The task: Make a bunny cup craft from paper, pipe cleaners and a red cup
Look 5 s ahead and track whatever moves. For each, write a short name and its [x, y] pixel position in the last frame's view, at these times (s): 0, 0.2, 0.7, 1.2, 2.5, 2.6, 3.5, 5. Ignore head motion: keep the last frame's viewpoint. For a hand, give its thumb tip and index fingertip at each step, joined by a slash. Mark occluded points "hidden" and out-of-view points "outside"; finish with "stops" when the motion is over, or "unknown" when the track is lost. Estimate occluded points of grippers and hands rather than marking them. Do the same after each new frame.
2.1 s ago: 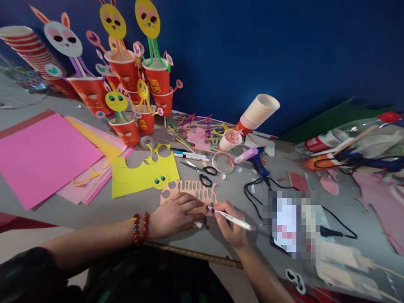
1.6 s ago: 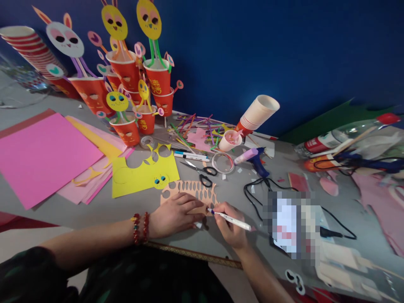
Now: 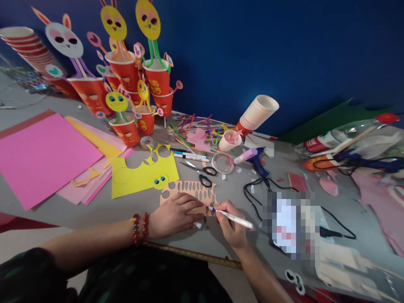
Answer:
white marker with purple collar: [233, 218] [233, 218] [232, 218] [232, 219] [231, 219] [231, 218] [231, 218] [243, 213]
right hand: [219, 209]/[218, 217] [218, 210]/[216, 216] [218, 210]/[216, 216] [219, 213]/[219, 221] [218, 212]/[218, 219] [218, 212]/[218, 219] [218, 212]/[218, 219] [230, 207]/[228, 208]

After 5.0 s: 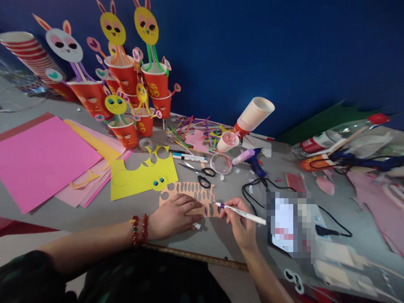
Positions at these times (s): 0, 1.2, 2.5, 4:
right hand: [228, 207]/[226, 208] [227, 210]/[227, 218] [227, 214]/[228, 222] [227, 210]/[227, 219]

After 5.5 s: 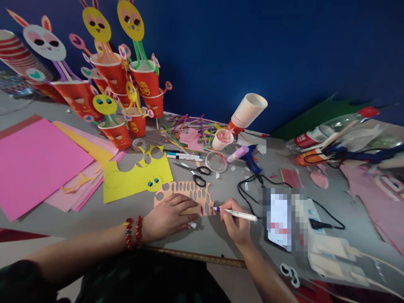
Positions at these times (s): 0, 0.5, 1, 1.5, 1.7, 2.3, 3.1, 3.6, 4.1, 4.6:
white marker with purple collar: [235, 214] [235, 215] [235, 215] [235, 214] [235, 214] [230, 215] [224, 216] stops
right hand: [222, 209]/[223, 218] [223, 210]/[224, 219] [223, 211]/[224, 219] [223, 211]/[224, 219] [222, 211]/[224, 219] [218, 211]/[217, 218] [212, 210]/[211, 217] [212, 212]/[212, 219] stops

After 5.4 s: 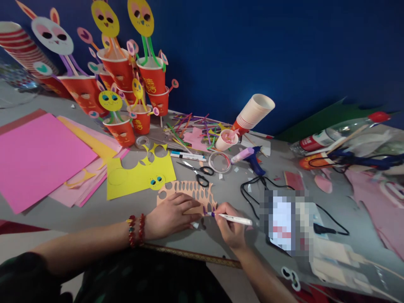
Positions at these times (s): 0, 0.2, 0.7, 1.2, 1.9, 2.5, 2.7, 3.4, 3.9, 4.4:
white marker with purple collar: [229, 217] [228, 216] [228, 216] [236, 216] [246, 219] [239, 220] stops
right hand: [217, 212]/[218, 221] [216, 211]/[216, 218] [215, 210]/[215, 217] [224, 209]/[222, 214] [235, 214]/[233, 220] [227, 213]/[226, 220] stops

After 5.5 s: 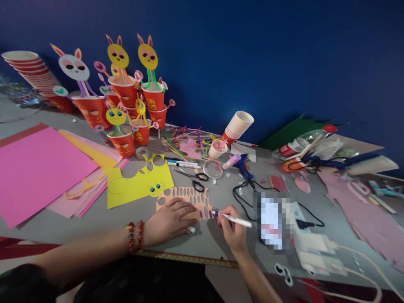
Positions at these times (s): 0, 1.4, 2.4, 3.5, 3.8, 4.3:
white marker with purple collar: [232, 219] [243, 222] [220, 244] [219, 207] [242, 200] [245, 188]
white marker cap: [192, 230] [192, 229] [186, 242] [184, 205] [193, 194] [201, 186]
left hand: [190, 232]/[196, 223] [189, 231]/[196, 224] [185, 247]/[185, 246] [182, 210]/[179, 215] [192, 197]/[185, 197] [201, 191]/[193, 192]
right hand: [222, 214]/[221, 220] [231, 216]/[231, 221] [202, 233]/[197, 245] [203, 195]/[196, 217] [219, 178]/[213, 211] [220, 168]/[200, 179]

